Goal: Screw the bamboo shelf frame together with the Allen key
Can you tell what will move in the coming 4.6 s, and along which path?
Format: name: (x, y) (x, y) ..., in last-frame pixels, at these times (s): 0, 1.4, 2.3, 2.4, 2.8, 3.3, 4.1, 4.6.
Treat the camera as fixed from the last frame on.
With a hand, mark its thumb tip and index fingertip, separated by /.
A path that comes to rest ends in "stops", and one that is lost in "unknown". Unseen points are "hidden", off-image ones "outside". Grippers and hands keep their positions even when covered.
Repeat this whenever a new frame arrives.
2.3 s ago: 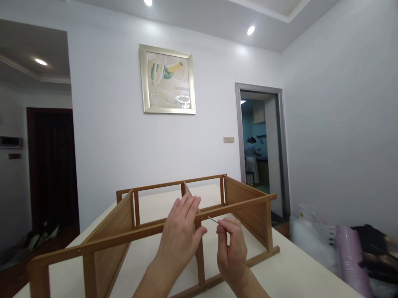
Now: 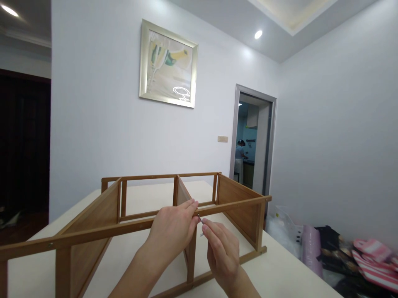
left hand: (193, 213)/(199, 202) (195, 214)/(200, 201) (194, 214)/(200, 202) (194, 214)/(200, 202) (195, 214)/(200, 204) (194, 217)/(200, 204) (176, 228)/(196, 204) (183, 224)/(194, 205)

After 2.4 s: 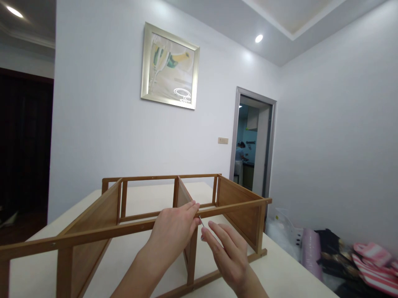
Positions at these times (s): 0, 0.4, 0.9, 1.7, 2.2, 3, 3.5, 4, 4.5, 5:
left hand: (195, 216)/(201, 204) (196, 216)/(201, 205) (195, 218)/(201, 205) (177, 229)/(197, 206) (184, 225)/(195, 206) (182, 225)/(195, 207) stops
right hand: (210, 239)/(203, 227) (207, 234)/(200, 229) (208, 234)/(206, 221) (211, 232)/(204, 228) (209, 235)/(209, 231) (207, 235)/(204, 229) (210, 243)/(204, 231) (204, 240)/(202, 229) (207, 226)/(203, 231) (209, 237)/(201, 225)

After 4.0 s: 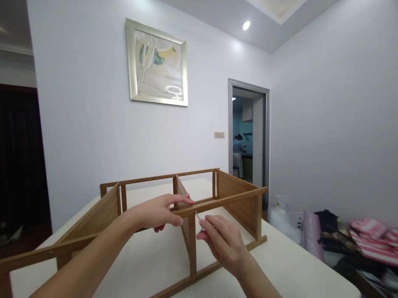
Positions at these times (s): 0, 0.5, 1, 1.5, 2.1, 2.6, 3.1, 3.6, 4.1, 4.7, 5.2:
right hand: (201, 233)/(198, 223) (203, 219)/(200, 224) (207, 229)/(197, 219) (200, 225)/(206, 235) (200, 223)/(198, 226) (208, 230)/(196, 223) (203, 226)/(197, 222) (199, 227)/(196, 218) (203, 225)/(195, 219) (205, 230)/(194, 222) (206, 232)/(194, 223)

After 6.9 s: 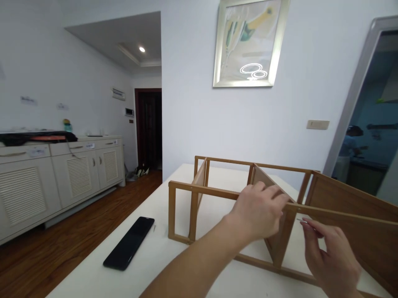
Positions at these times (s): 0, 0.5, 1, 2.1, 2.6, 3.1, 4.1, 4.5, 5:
silver Allen key: (302, 221) (293, 221) (295, 223) (306, 215) (303, 214) (306, 212) (301, 211) (306, 215) (308, 215)
left hand: (280, 209)/(285, 197) (151, 254)/(144, 255) (141, 254)/(137, 244) (276, 217)/(267, 196) (275, 218)/(268, 196) (276, 219)/(267, 196) (276, 218)/(268, 195) (271, 215)/(268, 196) (273, 215)/(268, 198)
right hand: (302, 222)/(304, 219) (293, 223)/(293, 220) (296, 224)/(295, 219) (316, 222)/(311, 215) (317, 222)/(307, 212) (318, 220)/(308, 209) (320, 222)/(301, 211) (319, 219)/(311, 208) (322, 221)/(317, 209)

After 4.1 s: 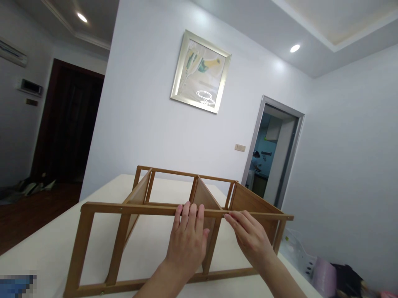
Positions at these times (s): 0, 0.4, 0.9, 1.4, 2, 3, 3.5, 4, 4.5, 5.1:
silver Allen key: (225, 215) (227, 218) (228, 218) (227, 220) (226, 220) (226, 219) (226, 222) (295, 229) (289, 234) (271, 233)
bamboo shelf frame: (210, 218) (209, 217) (210, 218) (209, 218) (209, 217) (210, 218) (210, 218) (211, 217) (214, 214) (201, 211)
left hand: (207, 226)/(203, 205) (204, 223)/(203, 206) (205, 224)/(203, 207) (205, 224)/(203, 207) (205, 224)/(203, 207) (204, 224)/(203, 208) (201, 225)/(201, 208) (198, 226)/(200, 206) (236, 220)/(235, 209) (218, 206)/(213, 205)
right hand: (234, 222)/(224, 215) (234, 220)/(230, 212) (236, 221)/(233, 212) (233, 228)/(230, 225) (230, 228)/(228, 228) (231, 228)/(226, 221) (232, 231)/(226, 228) (294, 236)/(292, 229) (291, 236)/(288, 236) (271, 236)/(268, 234)

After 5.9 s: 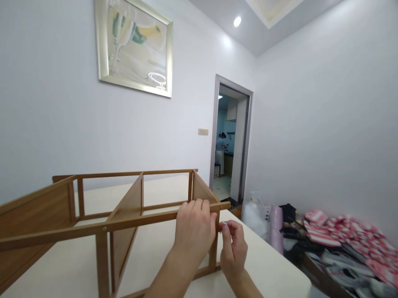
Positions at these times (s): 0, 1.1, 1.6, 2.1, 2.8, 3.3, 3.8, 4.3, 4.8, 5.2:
silver Allen key: (222, 223) (229, 217) (226, 217) stops
bamboo shelf frame: (126, 225) (132, 217) (129, 224) stops
left hand: (210, 209)/(208, 211) (214, 211)/(218, 199) stops
right hand: (226, 225)/(223, 222) (234, 224)/(235, 216) (229, 223)/(228, 215) (233, 222)/(230, 214) (230, 225)/(226, 218) (227, 227)/(228, 218) (236, 212)/(230, 223) (232, 226)/(235, 219) (230, 224)/(227, 234) (233, 222)/(231, 236)

